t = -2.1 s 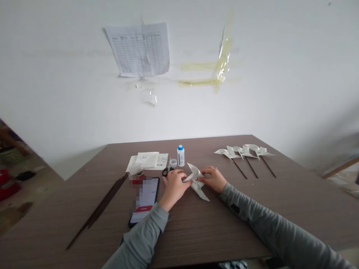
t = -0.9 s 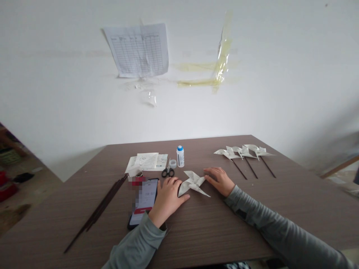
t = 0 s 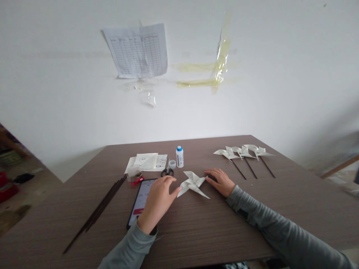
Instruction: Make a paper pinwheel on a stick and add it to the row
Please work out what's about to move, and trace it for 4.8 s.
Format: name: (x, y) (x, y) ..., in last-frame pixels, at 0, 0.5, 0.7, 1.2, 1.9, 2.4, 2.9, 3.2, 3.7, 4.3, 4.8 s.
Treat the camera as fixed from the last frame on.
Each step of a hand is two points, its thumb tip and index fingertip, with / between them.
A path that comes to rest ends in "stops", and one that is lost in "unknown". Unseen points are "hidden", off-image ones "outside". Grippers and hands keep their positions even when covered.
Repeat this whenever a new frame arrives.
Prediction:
thin dark brown stick: hidden hidden hidden hidden hidden (125, 180) (160, 177) (169, 186) (170, 192) (173, 195) (176, 192)
left hand: (176, 187)/(177, 182) (120, 178)/(123, 178) (122, 179)/(123, 181) (119, 180)/(120, 184) (121, 180)/(122, 184) (127, 176)/(130, 177) (168, 180)/(171, 184) (175, 183)/(178, 188) (163, 192)/(169, 188) (169, 195)/(173, 190) (177, 188)/(180, 183)
right hand: (204, 178)/(202, 176) (204, 179)/(202, 176) (204, 179)/(202, 176) (204, 180)/(202, 177) (204, 180)/(202, 177) (204, 180)/(202, 176) (204, 180)/(203, 177) (205, 178)/(203, 177) (203, 173)/(203, 175) (198, 176)/(197, 173) (194, 184)/(193, 179)

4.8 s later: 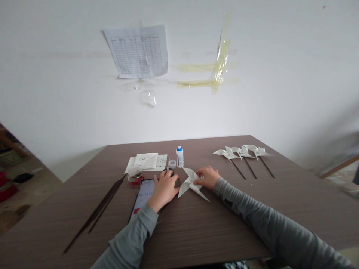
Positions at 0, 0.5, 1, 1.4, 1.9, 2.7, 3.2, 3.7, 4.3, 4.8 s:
white paper pinwheel head: (192, 182) (197, 180) (205, 172) (206, 180) (203, 180) stops
thin dark brown stick: (176, 191) (180, 190) (182, 188) (180, 188) (179, 188) (185, 176) (189, 178) stops
left hand: (177, 187)/(180, 182) (177, 187)/(182, 182) (180, 189)/(182, 188) (177, 189)/(180, 190) (176, 187)/(180, 191) (181, 177)/(187, 178) (185, 179)/(191, 180) stops
right hand: (194, 183)/(193, 178) (199, 180)/(199, 179) (207, 169)/(206, 169) (210, 176)/(206, 179) (211, 177)/(206, 180) (210, 176)/(203, 178) (210, 177)/(203, 177) (209, 175)/(204, 175) (208, 173)/(203, 173) (207, 173)/(203, 173)

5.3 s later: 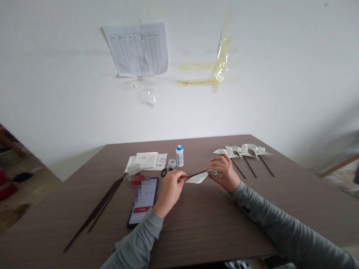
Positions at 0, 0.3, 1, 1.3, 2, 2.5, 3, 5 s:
white paper pinwheel head: (204, 176) (205, 171) (202, 181) (202, 183) (202, 183) (202, 183) (201, 183) (200, 179)
thin dark brown stick: (190, 176) (189, 178) (187, 187) (188, 186) (188, 186) (189, 187) (188, 187) (186, 186)
left hand: (182, 178)/(188, 180) (181, 179)/(187, 179) (182, 187)/(187, 188) (182, 187)/(186, 188) (182, 188)/(188, 187) (183, 187)/(188, 188) (182, 188)/(188, 188) (184, 187)/(187, 184)
right hand: (206, 171)/(203, 172) (203, 171)/(205, 171) (203, 179)/(206, 179) (203, 181)/(206, 180) (203, 183)/(204, 180) (203, 182)/(204, 180) (200, 185)/(202, 181) (199, 180)/(200, 176)

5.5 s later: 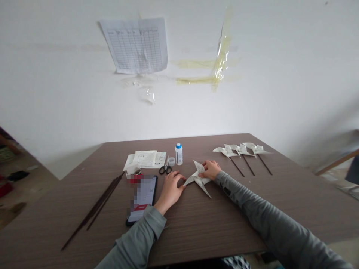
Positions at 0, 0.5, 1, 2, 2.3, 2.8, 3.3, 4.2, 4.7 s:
white paper pinwheel head: (199, 177) (199, 177) (199, 176) (198, 158) (196, 153) (200, 149) (198, 149) (199, 158) (197, 159)
thin dark brown stick: hidden hidden hidden (186, 171) (185, 168) (195, 173) (197, 173) (206, 178) (207, 178)
left hand: (182, 187)/(186, 182) (183, 185)/(186, 182) (182, 184)/(185, 181) (179, 178)/(180, 180) (179, 175)/(181, 177) (191, 178)/(193, 179) (193, 179)/(195, 178) (193, 191)/(197, 184) (195, 194)/(197, 183)
right hand: (199, 177)/(199, 171) (198, 177)/(199, 174) (197, 175)/(201, 175) (200, 158)/(205, 166) (196, 164)/(197, 170) (194, 170)/(195, 171) (193, 170)/(196, 173) (204, 175)/(208, 175) (206, 176)/(202, 172)

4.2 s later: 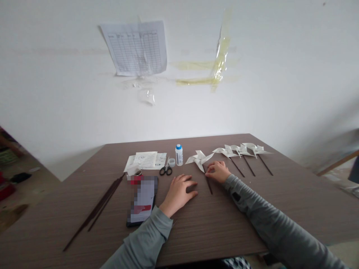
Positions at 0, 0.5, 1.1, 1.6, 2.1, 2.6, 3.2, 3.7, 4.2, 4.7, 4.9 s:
white paper pinwheel head: (200, 159) (198, 160) (199, 158) (210, 153) (217, 151) stops
thin dark brown stick: (207, 179) (208, 179) (209, 177) (217, 170) (225, 166) (227, 164) stops
paper pinwheel on a stick: (229, 155) (229, 155) (229, 155) (229, 155) (234, 153) (235, 153) stops
left hand: (194, 193)/(198, 186) (196, 195)/(197, 184) (196, 195)/(198, 184) (196, 196)/(197, 184) (196, 196)/(197, 185) (196, 196)/(197, 185) (195, 195)/(197, 185) (192, 192)/(195, 185) (148, 193)/(155, 191) (141, 200)/(147, 191) (141, 201)/(148, 191)
right hand: (204, 176)/(208, 176) (207, 177)/(202, 173) (207, 177)/(203, 172) (217, 169)/(213, 165) (225, 166)/(221, 163) (228, 164)/(224, 163) (203, 176)/(197, 169) (201, 183)/(193, 176) (201, 182)/(196, 178) (201, 182)/(196, 175) (200, 182)/(196, 175)

